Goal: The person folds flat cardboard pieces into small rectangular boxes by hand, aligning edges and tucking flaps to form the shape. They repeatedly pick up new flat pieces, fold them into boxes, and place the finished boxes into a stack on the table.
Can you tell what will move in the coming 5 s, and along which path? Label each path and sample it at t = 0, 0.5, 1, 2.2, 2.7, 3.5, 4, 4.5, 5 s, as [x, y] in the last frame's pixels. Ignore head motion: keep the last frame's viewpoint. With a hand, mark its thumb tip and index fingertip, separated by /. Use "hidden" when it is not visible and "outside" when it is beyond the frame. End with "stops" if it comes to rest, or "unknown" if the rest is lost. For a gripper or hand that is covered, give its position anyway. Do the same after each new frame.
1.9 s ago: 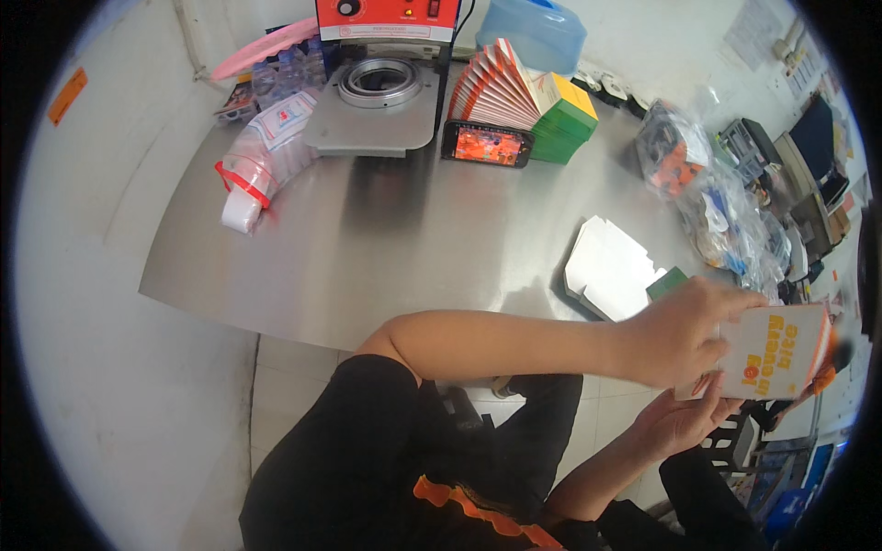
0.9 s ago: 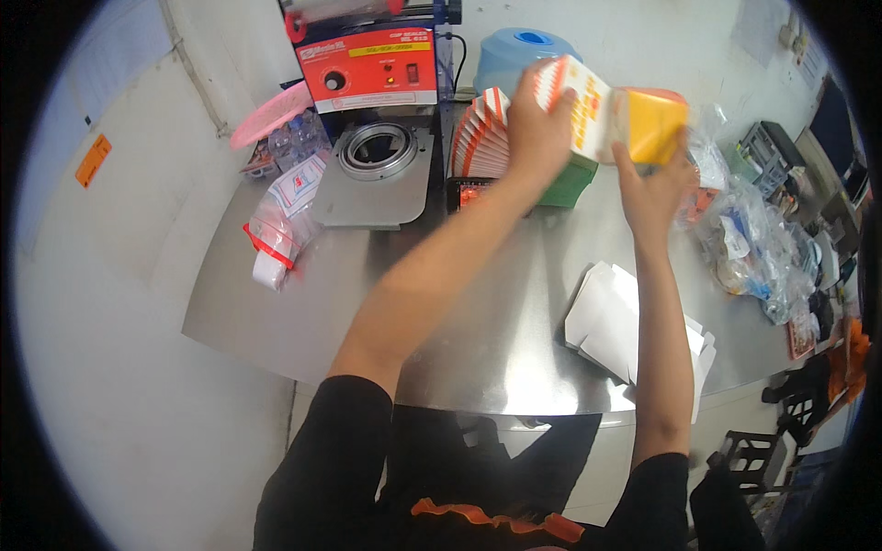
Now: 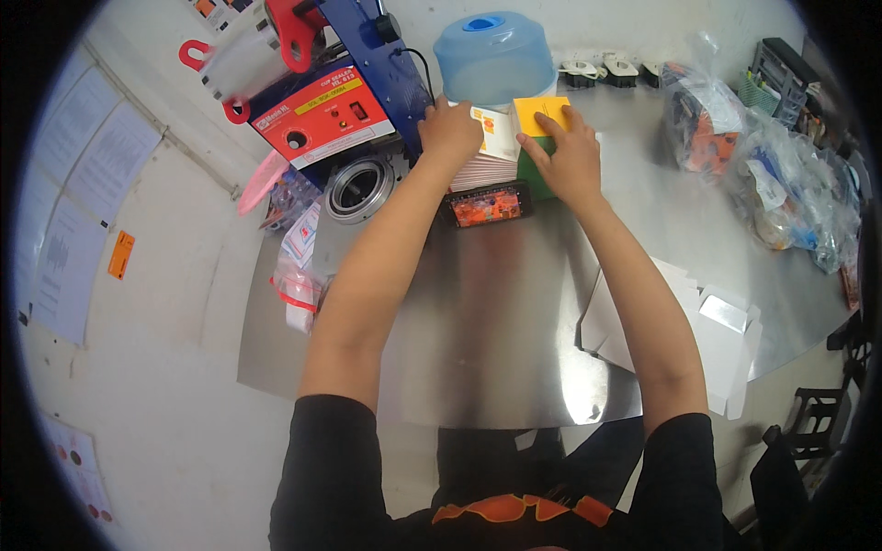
printed cardboard food box: [513, 125] [508, 142] [511, 128] stops
printed cardboard food box: [696, 328] [696, 328] [696, 328] [669, 369] [632, 464] [589, 474] [725, 392] [524, 443] [499, 441]
left hand: [468, 125]/[462, 108] [471, 150]/[457, 135] [594, 363]/[585, 313] [598, 388]/[572, 332] [625, 444]/[613, 438] [636, 524]/[627, 511] [632, 508]/[629, 495] [591, 429]/[595, 405] [575, 438]/[580, 416]
right hand: [521, 139]/[542, 117] [512, 152]/[532, 128] [580, 254]/[591, 203] [645, 388]/[639, 372] [639, 461]/[643, 466] [647, 491]/[672, 471] [683, 451]/[720, 412] [607, 435]/[627, 418] [578, 446]/[598, 431]

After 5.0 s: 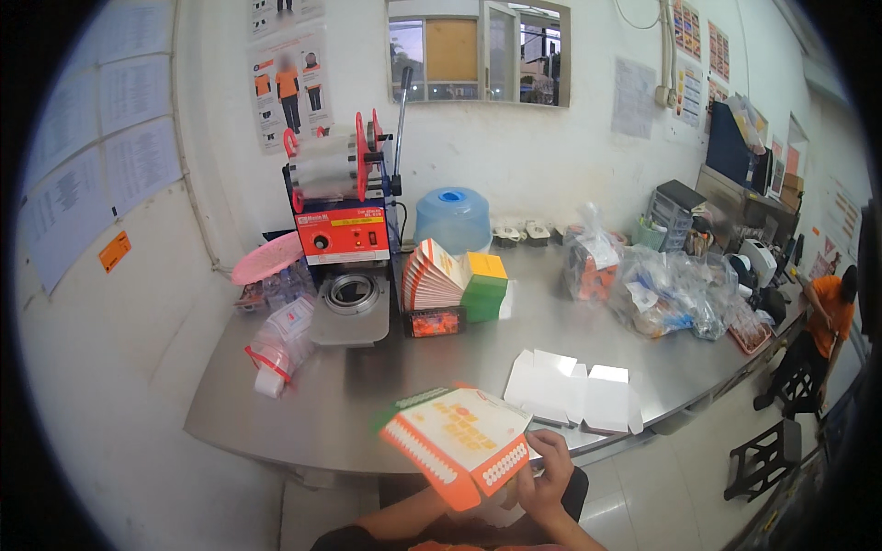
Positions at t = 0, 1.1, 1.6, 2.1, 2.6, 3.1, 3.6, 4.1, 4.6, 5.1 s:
printed cardboard food box: [462, 441] [482, 423] [502, 513] [501, 490] [508, 458] [502, 457] [488, 450] [487, 454] [526, 463] [520, 474]
left hand: [512, 452]/[513, 438] [516, 456]/[519, 438] [515, 453]/[521, 435] [503, 445]/[509, 425] [518, 449]/[513, 443] [528, 446]/[522, 445] [531, 448]/[531, 442] [530, 450]/[528, 440] [487, 446]/[496, 427] [503, 448]/[507, 439]
right hand: [516, 455]/[528, 436] [522, 463]/[534, 443] [519, 468]/[519, 461] [549, 455]/[543, 448] [537, 456]/[539, 448] [540, 449]/[543, 442] [533, 448]/[535, 437] [537, 452]/[537, 442] [543, 463]/[540, 436] [549, 450]/[552, 442]

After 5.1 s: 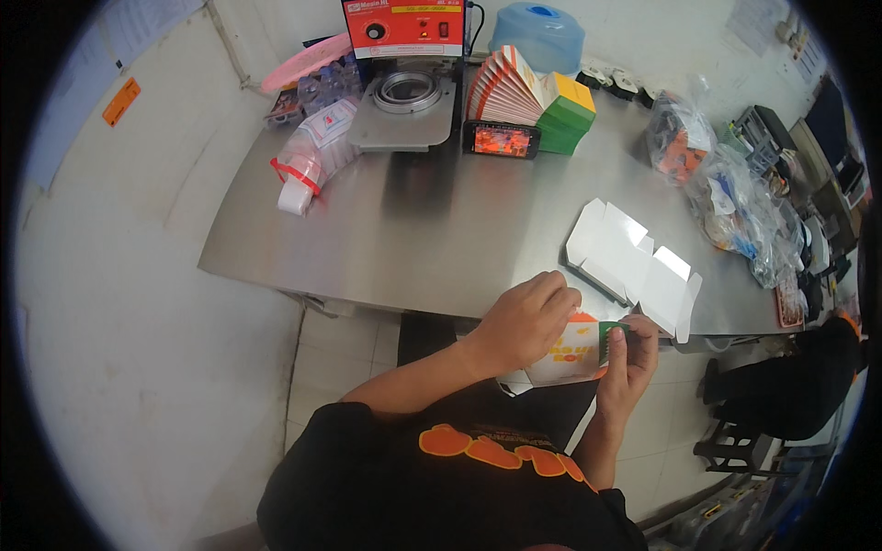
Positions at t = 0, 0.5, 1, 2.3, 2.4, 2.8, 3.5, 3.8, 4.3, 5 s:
printed cardboard food box: [575, 351] [619, 337] [613, 345] [602, 346] [602, 347] [600, 349] [609, 344] [601, 353] [616, 341] [577, 275]
left hand: [567, 314]/[574, 304] [601, 359]/[592, 346] [628, 369]/[608, 341] [616, 363]/[603, 339] [618, 364]/[605, 340] [611, 361]/[604, 341] [616, 358]/[606, 333] [617, 366]/[603, 341] [620, 373]/[636, 312] [587, 312]/[536, 226]
right hand: [612, 332]/[617, 323] [610, 357]/[611, 355] [630, 359]/[629, 347] [616, 357]/[613, 347] [617, 359]/[614, 349] [614, 355]/[618, 349] [618, 352]/[622, 354] [607, 358]/[612, 356] [627, 355]/[637, 325] [580, 360]/[586, 349]

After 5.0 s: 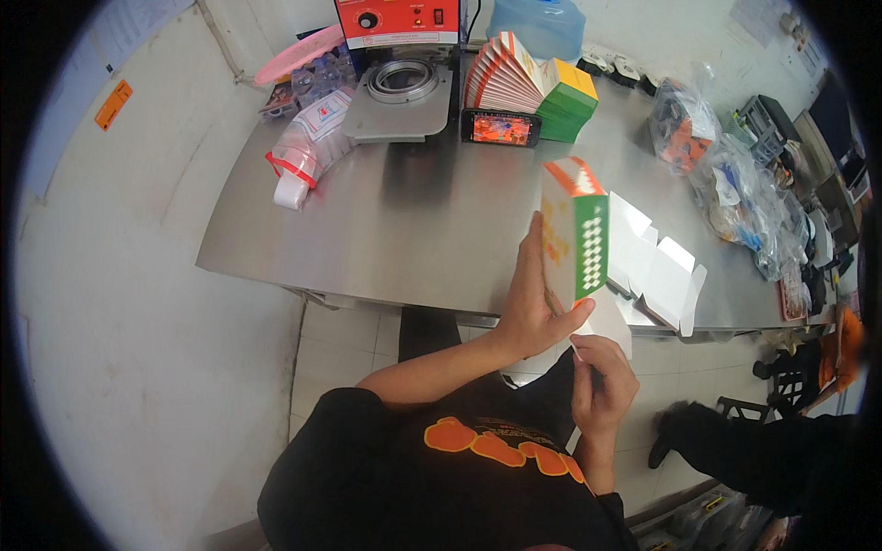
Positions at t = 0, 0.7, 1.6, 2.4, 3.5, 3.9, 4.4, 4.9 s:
printed cardboard food box: [579, 269] [592, 277] [588, 288] [583, 292] [563, 306] [564, 307] [565, 301] [621, 276]
left hand: [590, 306]/[536, 217] [595, 329]/[584, 249] [589, 321]/[571, 256] [573, 296]/[544, 228] [604, 326]/[607, 311] [592, 326]/[598, 312] [595, 325]/[600, 313] [554, 272]/[566, 263]
right hand: [582, 356]/[588, 345] [596, 341]/[601, 339] [582, 341]/[586, 342] [617, 354]/[628, 344] [606, 326]/[616, 304] [611, 325]/[609, 313] [602, 322]/[606, 316] [616, 338]/[600, 304]

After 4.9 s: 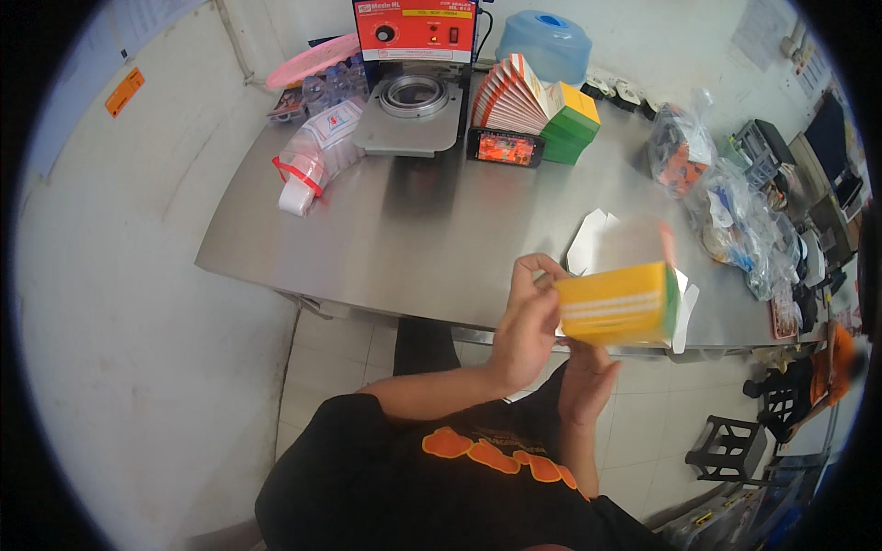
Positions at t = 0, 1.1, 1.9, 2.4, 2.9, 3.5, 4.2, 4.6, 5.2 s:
printed cardboard food box: [617, 292] [578, 337] [638, 172] [553, 71] [551, 86] [539, 105] [553, 92] stops
printed cardboard food box: [593, 241] [593, 241] [593, 241] [593, 241] [593, 241] [593, 241] [637, 255] [628, 251] [631, 232]
left hand: [554, 287]/[566, 279] [569, 339]/[565, 298] [611, 186]/[604, 174] [539, 62]/[512, 47] [520, 81]/[503, 51] [497, 109]/[475, 88] [590, 287]/[581, 241] [594, 282]/[579, 231] [586, 281]/[571, 218]
right hand: [611, 352]/[596, 319] [593, 323]/[597, 313] [619, 191]/[662, 178] [555, 84]/[582, 80] [558, 96]/[573, 91] [541, 103]/[580, 88] [594, 294]/[593, 276] [605, 274]/[598, 275] [653, 237]/[651, 230]

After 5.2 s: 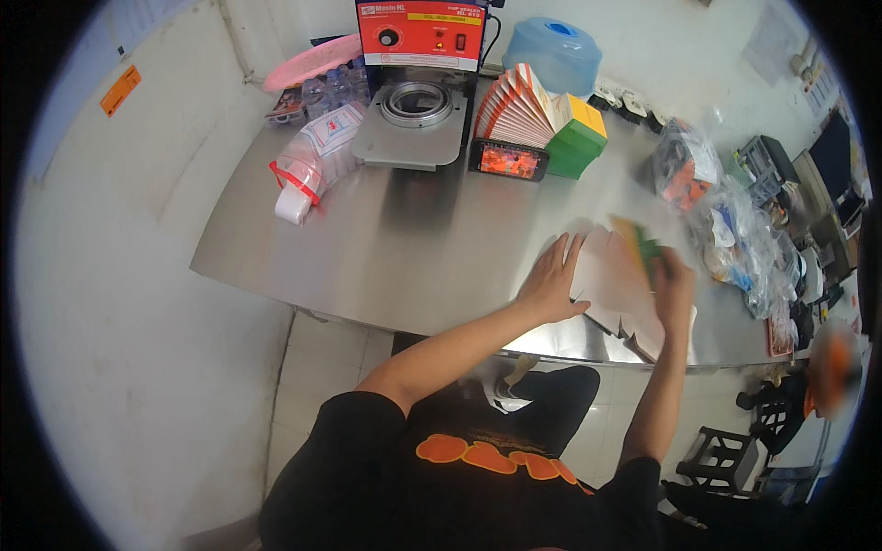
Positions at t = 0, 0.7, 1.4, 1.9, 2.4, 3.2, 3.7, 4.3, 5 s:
printed cardboard food box: [637, 262] [634, 305] [646, 320] [710, 267] [615, 308] [606, 304] [629, 307] [582, 391] [602, 338]
left hand: [586, 300]/[574, 236] [649, 328]/[644, 321] [665, 356]/[657, 347] [669, 362]/[661, 352] [636, 359]/[645, 343] [627, 357]/[633, 328] [630, 361]/[632, 356] [611, 348]/[642, 333] [636, 360]/[636, 350]
right hand: [656, 261]/[655, 253] [653, 349]/[657, 347] [682, 374]/[708, 372] [663, 375]/[680, 350] [642, 362]/[644, 347] [640, 359]/[633, 361] [616, 369]/[653, 342] [648, 369]/[652, 357] [642, 374]/[649, 360]

